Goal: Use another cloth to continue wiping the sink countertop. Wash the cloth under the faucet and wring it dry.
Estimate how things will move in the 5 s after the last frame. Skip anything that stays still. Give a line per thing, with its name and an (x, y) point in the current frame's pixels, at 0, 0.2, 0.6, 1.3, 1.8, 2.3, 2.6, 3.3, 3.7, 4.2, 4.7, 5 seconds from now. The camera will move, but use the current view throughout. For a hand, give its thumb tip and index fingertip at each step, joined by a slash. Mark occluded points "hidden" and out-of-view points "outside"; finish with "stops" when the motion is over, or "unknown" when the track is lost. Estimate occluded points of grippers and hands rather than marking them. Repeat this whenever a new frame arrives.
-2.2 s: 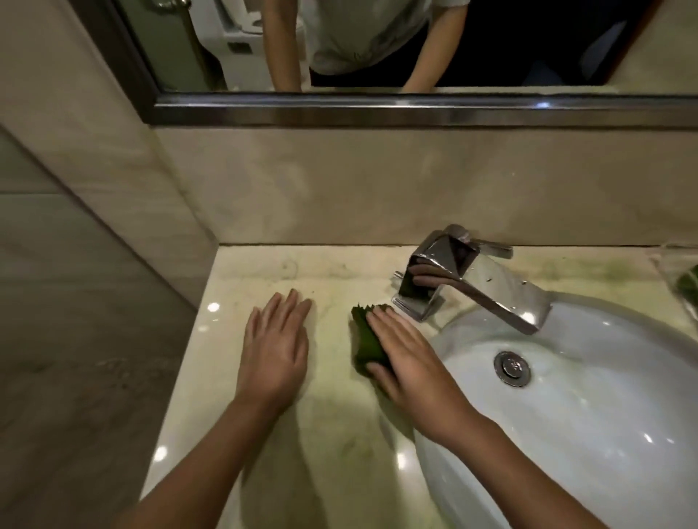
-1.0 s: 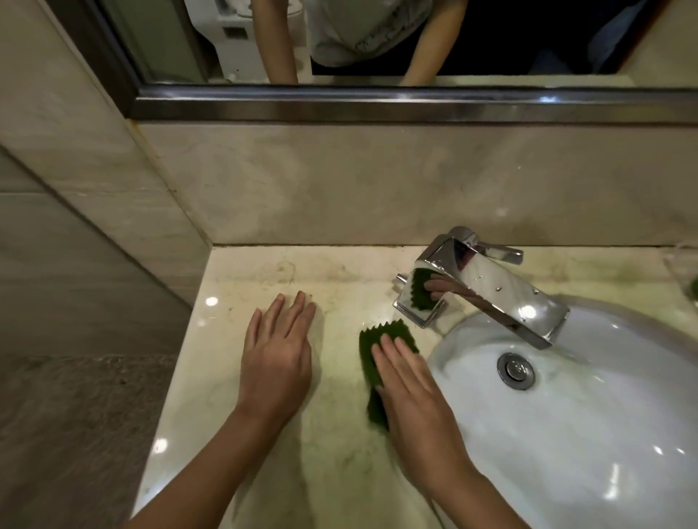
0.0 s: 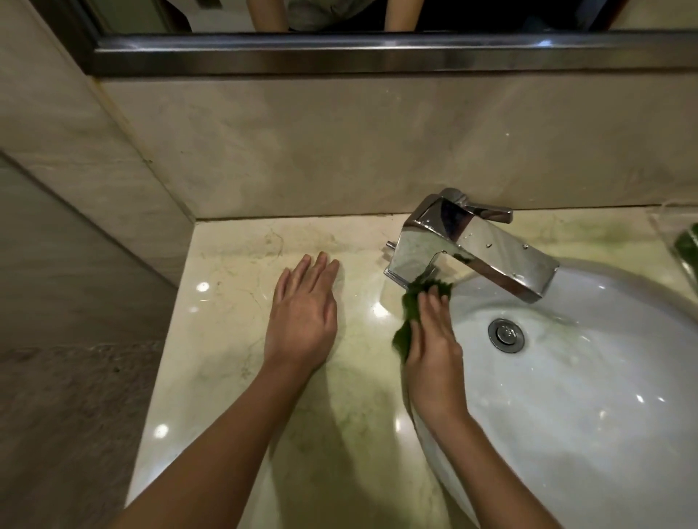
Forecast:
green cloth: (412, 313) (371, 353) (355, 373) (512, 378) (550, 329) (543, 325) (531, 336) (497, 345) (501, 339) (493, 347) (505, 336) (505, 348)
chrome faucet lever handle: (486, 212) (486, 212) (486, 212) (486, 212) (497, 221) (489, 208) (484, 201) (474, 202) stops
left hand: (329, 288)/(333, 256) (314, 283)/(325, 258) (304, 283)/(316, 261) (356, 300)/(367, 275) (530, 219)/(535, 201) (516, 199)/(518, 199) (529, 177)/(517, 173) (494, 326)/(489, 309) (495, 300)/(508, 302) (477, 302)/(482, 304) (469, 316)/(470, 311) (466, 301)/(494, 308)
right hand: (414, 325)/(420, 292) (374, 366)/(376, 335) (357, 393)/(356, 346) (520, 365)/(501, 344) (543, 312)/(529, 291) (535, 309)/(527, 288) (521, 312)/(509, 296) (481, 317)/(476, 304) (507, 315)/(485, 322) (501, 307)/(495, 317) (518, 314)/(521, 284) (509, 305)/(516, 307)

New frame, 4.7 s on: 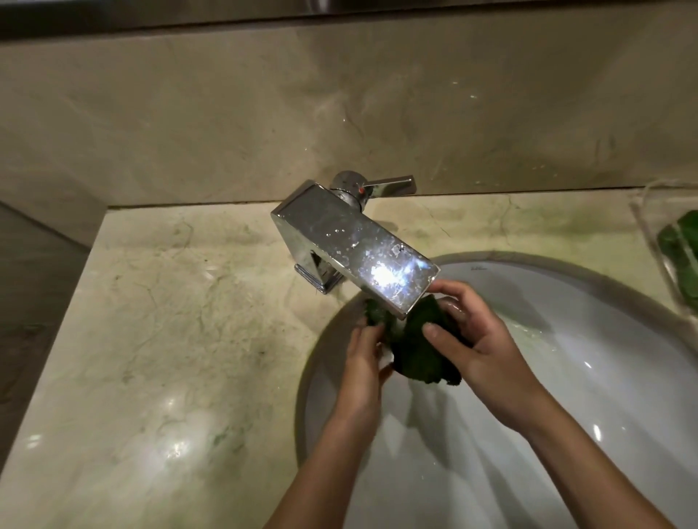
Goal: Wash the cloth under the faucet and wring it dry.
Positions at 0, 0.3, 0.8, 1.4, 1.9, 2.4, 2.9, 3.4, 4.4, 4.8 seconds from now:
green cloth: (417, 347) (424, 358) (433, 381) (418, 350) (395, 369) (433, 343) (396, 354) (378, 357) (393, 362) (427, 349)
left hand: (387, 319)/(394, 313) (392, 301)/(425, 310) (408, 313)/(435, 327) (383, 319)/(397, 343) (390, 317)/(411, 330) (416, 318)/(430, 323) (390, 313)/(421, 325) (381, 319)/(405, 333) (396, 326)/(422, 329) (411, 328)/(440, 324)
right hand: (425, 324)/(422, 290) (429, 309)/(434, 313) (431, 287)/(430, 311) (434, 304)/(426, 323) (391, 324)/(391, 342) (451, 293)/(429, 321) (401, 301)/(409, 317) (391, 327)/(388, 347) (394, 317)/(396, 339) (430, 278)/(423, 317)

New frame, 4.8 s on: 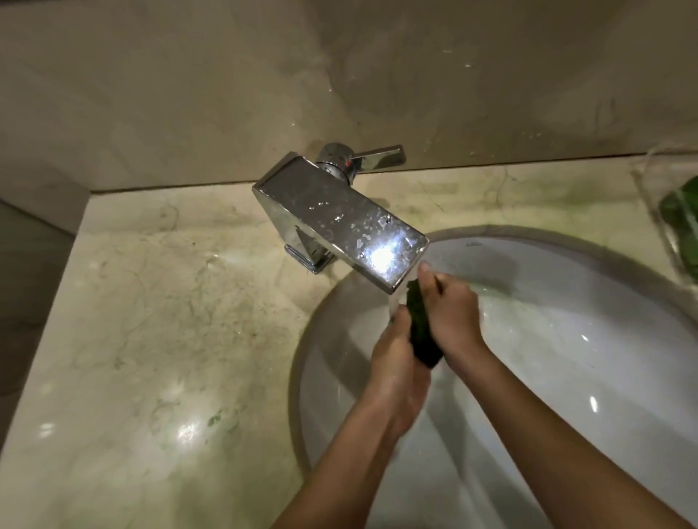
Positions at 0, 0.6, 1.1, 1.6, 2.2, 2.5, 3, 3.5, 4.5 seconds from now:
green cloth: (422, 327) (411, 340) (397, 347) (384, 346) (381, 340) (379, 337) (418, 315) (399, 333) (423, 339)
left hand: (406, 307)/(435, 302) (399, 304)/(424, 308) (387, 295)/(404, 306) (383, 294)/(399, 307) (375, 285)/(390, 290) (372, 299)/(387, 309) (374, 292)/(394, 308) (386, 298)/(405, 307) (384, 293)/(395, 314)
right hand: (424, 255)/(417, 296) (404, 273)/(404, 300) (389, 294)/(391, 313) (394, 335)/(406, 376) (382, 308)/(383, 333) (379, 310)/(383, 334) (432, 278)/(431, 288) (401, 289)/(403, 305) (449, 300)/(439, 290)

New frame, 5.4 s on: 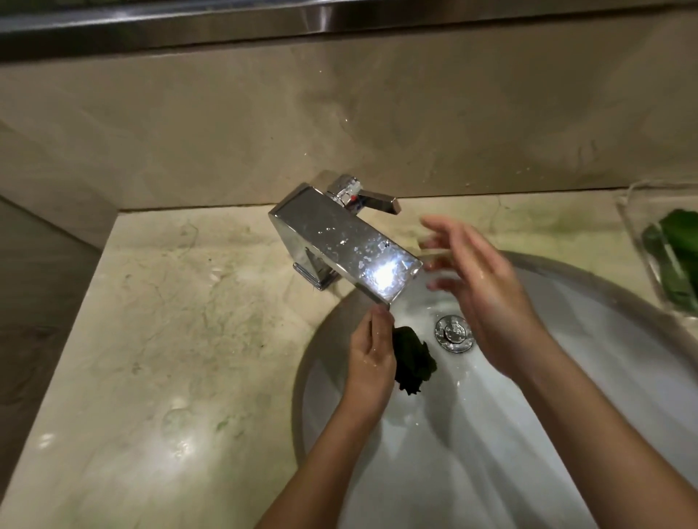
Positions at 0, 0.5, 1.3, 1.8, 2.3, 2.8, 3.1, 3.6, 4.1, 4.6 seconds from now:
green cloth: (411, 358) (452, 376) (483, 351) (451, 361) (459, 365) (466, 390) (457, 383) (460, 389) (479, 395) (458, 378)
left hand: (379, 299)/(391, 337) (434, 371)/(415, 353) (475, 365)/(470, 352) (479, 380)/(460, 344) (454, 372)/(454, 341) (445, 364)/(448, 354) (464, 392)/(444, 391) (444, 387)/(439, 383) (456, 355)/(451, 356) (456, 395)/(446, 395)
right hand: (454, 233)/(421, 226) (454, 370)/(447, 355) (489, 347)/(509, 345) (479, 384)/(464, 366) (467, 363)/(471, 353) (453, 425)/(471, 418) (469, 386)/(469, 376) (459, 420)/(469, 386) (465, 420)/(478, 426) (497, 402)/(496, 387)

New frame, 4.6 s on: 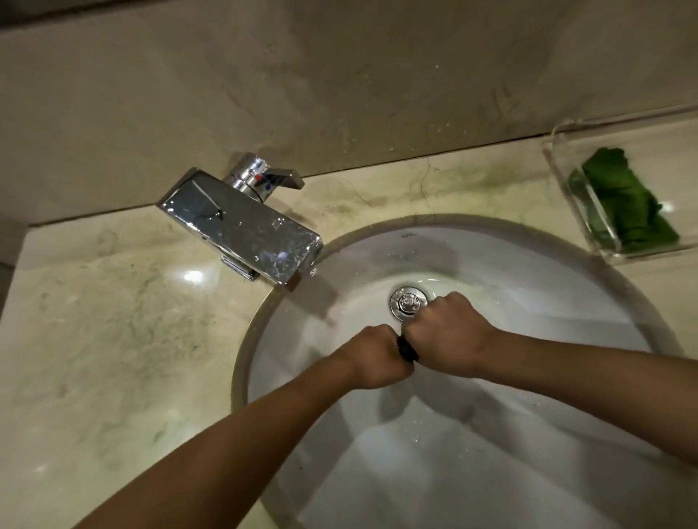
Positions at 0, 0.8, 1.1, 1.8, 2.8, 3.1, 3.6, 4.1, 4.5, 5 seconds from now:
green cloth: (406, 348) (413, 337) (419, 363) (406, 330) (403, 331) (420, 370) (404, 338) (402, 319) (401, 320) (421, 343)
left hand: (406, 365)/(392, 366) (391, 330)/(404, 306) (428, 309)/(409, 313) (406, 349)/(399, 344) (385, 342)/(383, 309) (406, 321)/(424, 312) (400, 351)/(387, 353) (421, 356)/(401, 338) (420, 356)/(412, 315) (393, 317)/(392, 330)
right hand: (447, 366)/(442, 351) (408, 330)/(402, 351) (398, 354)/(391, 390) (434, 309)/(431, 322) (395, 337)/(394, 355) (397, 384)/(420, 382) (449, 362)/(441, 346) (415, 291)/(425, 302) (415, 347)/(402, 310) (423, 303)/(404, 293)

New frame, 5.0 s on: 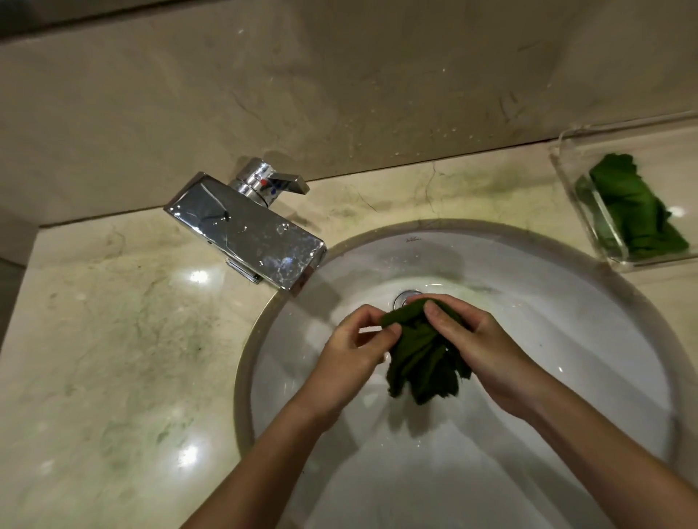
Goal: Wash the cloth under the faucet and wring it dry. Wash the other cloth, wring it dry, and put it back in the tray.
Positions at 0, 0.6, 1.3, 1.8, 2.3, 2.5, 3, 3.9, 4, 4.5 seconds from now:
green cloth: (423, 349) (419, 328) (428, 332) (463, 321) (455, 333) (448, 349) (421, 346) (549, 325) (632, 293) outside
left hand: (396, 322)/(394, 335) (401, 310)/(401, 305) (409, 344)/(394, 296) (427, 321)/(438, 320) (400, 302)/(416, 289) (418, 305)/(427, 311) (418, 327)/(422, 303) (509, 281)/(494, 243) (581, 253)/(559, 216) (625, 165)/(635, 132)
right hand: (426, 309)/(407, 299) (420, 336)/(425, 324) (452, 329)/(439, 290) (485, 306)/(484, 274) (495, 341)/(476, 325) (483, 351)/(460, 342) (432, 340)/(415, 302) (557, 315)/(557, 299) (646, 283)/(643, 261) outside

